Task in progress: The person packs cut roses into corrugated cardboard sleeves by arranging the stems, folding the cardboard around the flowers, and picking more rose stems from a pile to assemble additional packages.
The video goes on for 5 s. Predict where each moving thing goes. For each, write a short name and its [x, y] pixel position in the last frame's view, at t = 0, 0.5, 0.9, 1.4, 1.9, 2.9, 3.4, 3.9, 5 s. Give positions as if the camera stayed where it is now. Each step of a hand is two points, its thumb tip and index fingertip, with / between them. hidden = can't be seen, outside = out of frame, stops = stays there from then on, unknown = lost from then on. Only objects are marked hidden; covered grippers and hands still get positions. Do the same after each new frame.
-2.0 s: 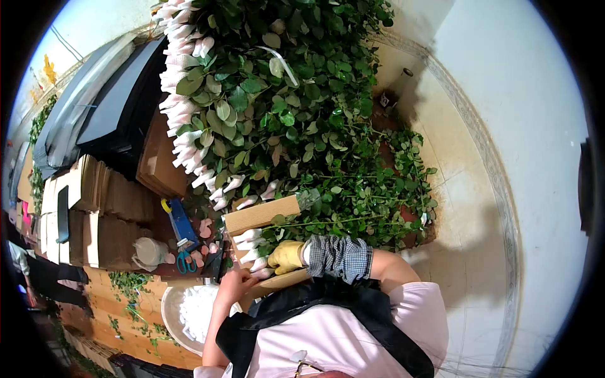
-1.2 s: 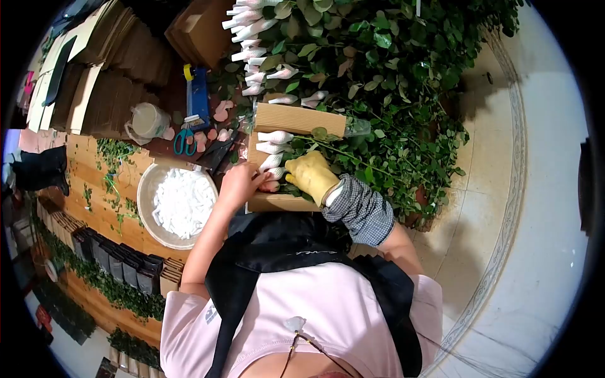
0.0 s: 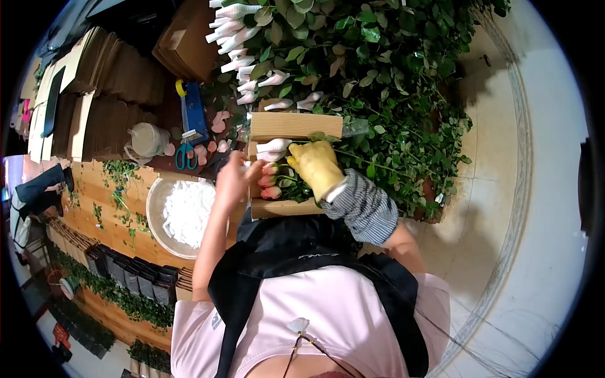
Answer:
bunch of pink roses: [354, 163] [353, 166] [352, 164] [348, 170] [349, 169] [348, 167] [350, 168] [354, 168] [365, 173]
white foam bud nets: [251, 165] [233, 185] [210, 178] hidden hidden hidden hidden hidden hidden
left hand: [255, 162]/[244, 163] [235, 169]/[233, 168] [205, 180]/[197, 174] [233, 186]/[235, 189] [255, 181]/[256, 177] [278, 201]/[275, 191] [280, 193]/[276, 189] [274, 162]/[266, 153] [86, 125]/[68, 124]
right hand: [292, 159]/[298, 156] [291, 155]/[297, 154] [295, 151]/[300, 148] [285, 191]/[291, 179] [280, 195]/[288, 185] [276, 173]/[285, 170] [282, 165]/[289, 158] [291, 165]/[290, 154] [304, 181]/[297, 161]

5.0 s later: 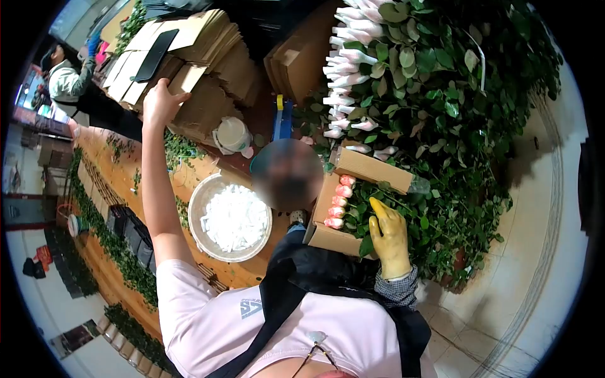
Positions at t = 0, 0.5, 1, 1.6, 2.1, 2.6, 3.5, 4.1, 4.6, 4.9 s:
corrugated cardboard sleeve: [354, 203] [354, 203] [354, 203] [359, 203] [357, 217] [356, 209] [353, 209] [361, 207] [355, 206] [356, 201]
small cardboard divider: [187, 79] [211, 123] [351, 205] [347, 205] [349, 195] hidden hidden hidden hidden hidden
left hand: [187, 94]/[166, 83] [212, 136]/[196, 120] [348, 224]/[364, 196] [346, 224]/[354, 189] [342, 213]/[355, 190] [354, 188]/[355, 182] [333, 220]/[342, 197] [340, 215]/[337, 198] [290, 194]/[283, 170] [291, 191]/[294, 192]
right hand: [374, 218]/[374, 199] [379, 223]/[385, 205] [353, 210]/[355, 208] [353, 261]/[348, 249] [365, 225]/[374, 200] [360, 199]/[370, 192] [369, 199]/[366, 191] [389, 206]/[394, 187] [350, 214]/[344, 198] [351, 211]/[344, 198]

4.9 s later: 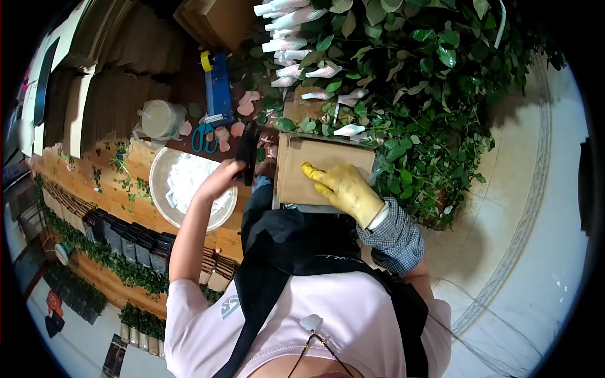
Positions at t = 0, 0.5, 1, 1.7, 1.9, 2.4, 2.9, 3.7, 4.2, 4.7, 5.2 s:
corrugated cardboard sleeve: [324, 170] [327, 173] [320, 174] [318, 173] [318, 170] [320, 171] [358, 189] [339, 178] [346, 183] [328, 176] [328, 176]
black stapler: [248, 153] [272, 187] [252, 204] [245, 190] [248, 162] [266, 146] [317, 183] [364, 195] [377, 202] [291, 205] [251, 150]
left hand: [243, 168]/[248, 164] [257, 211]/[262, 181] [240, 225]/[233, 200] [222, 191]/[232, 168] [247, 175]/[252, 175] [270, 147]/[262, 163] [313, 231]/[306, 180] [328, 190]/[336, 182] [325, 181]/[338, 175] [311, 228]/[295, 198] [249, 159]/[233, 139]
right hand: [320, 184]/[308, 170] [319, 184]/[311, 174] [318, 186]/[305, 169] [318, 185]/[304, 168] [319, 182]/[306, 166] [319, 181]/[306, 165] [330, 228]/[326, 195] [366, 223]/[367, 209] [380, 222]/[376, 214] [300, 251]/[309, 229] [201, 89]/[200, 96]

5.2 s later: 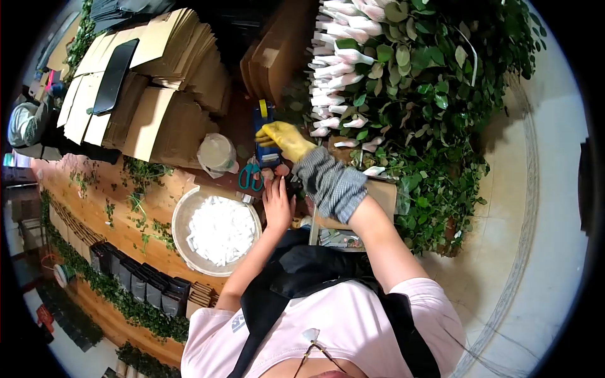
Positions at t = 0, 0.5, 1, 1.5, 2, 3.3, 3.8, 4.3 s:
corrugated cardboard sleeve: [371, 198] [371, 198] [371, 198] [371, 198] [371, 198] [362, 205] [361, 204] [393, 215]
bunch of pink roses: [432, 208] [432, 208] [432, 208] [432, 208] [432, 208] [432, 208] [409, 219] [439, 230]
strip of clear tape: [266, 146] [286, 186] [351, 206] hidden hidden hidden hidden hidden
strip of clear tape: hidden hidden hidden [264, 147] [268, 193] [386, 233] hidden hidden
left hand: [293, 196]/[282, 177] [278, 205]/[273, 189] [290, 213]/[289, 206] [265, 193]/[265, 187] [272, 165]/[273, 173] [387, 216]/[393, 208] [359, 210]/[360, 190] [406, 254]/[398, 253]
right hand: [262, 130]/[258, 136] [287, 178]/[288, 182] [354, 202]/[362, 217] [262, 138]/[259, 142] [275, 220]/[275, 224] [382, 248]/[375, 249] [373, 230]/[372, 226] [404, 232]/[395, 225]

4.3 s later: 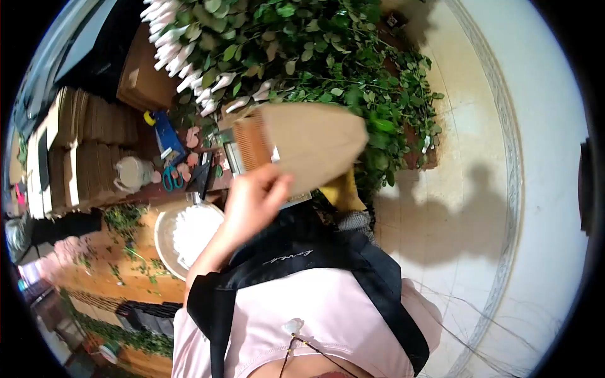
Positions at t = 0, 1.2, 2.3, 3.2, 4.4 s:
corrugated cardboard sleeve: [298, 146] [351, 169] [215, 371] [294, 342] hidden
bunch of pink roses: [380, 140] [471, 151] [113, 359] [291, 358] hidden
left hand: [287, 179]/[280, 182] [230, 179]/[223, 123] [246, 348]/[232, 352] [313, 328]/[314, 324] [313, 338]/[311, 337]
right hand: [330, 159]/[321, 156] [397, 131]/[394, 119] [205, 336]/[197, 328] [286, 340]/[283, 338] [252, 260]/[251, 255]

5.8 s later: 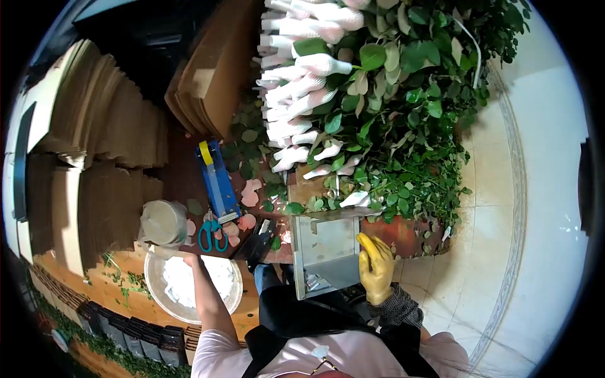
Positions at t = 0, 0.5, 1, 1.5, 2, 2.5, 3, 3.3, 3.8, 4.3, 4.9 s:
corrugated cardboard sleeve: [170, 252] [166, 292] outside [300, 363] [460, 318] [345, 254] [353, 247] [347, 260] [334, 241] [368, 248] [334, 240]
left hand: [190, 239]/[186, 240] [162, 331]/[166, 326] [276, 354]/[266, 334] outside/[199, 369] [399, 347]/[401, 334] [319, 248]/[317, 240] [330, 254]/[327, 225] [327, 257]/[322, 226] [327, 256]/[329, 223] [328, 257]/[330, 224] [322, 261]/[315, 243]
right hand: [364, 251]/[363, 236] [354, 262]/[351, 248] [298, 365]/[276, 367] [391, 319]/[384, 325] [508, 277]/[507, 273] [373, 259]/[370, 253] [377, 240]/[370, 222] [333, 228]/[328, 210] [391, 247]/[385, 235] [429, 284]/[405, 256] [340, 246]/[326, 220]

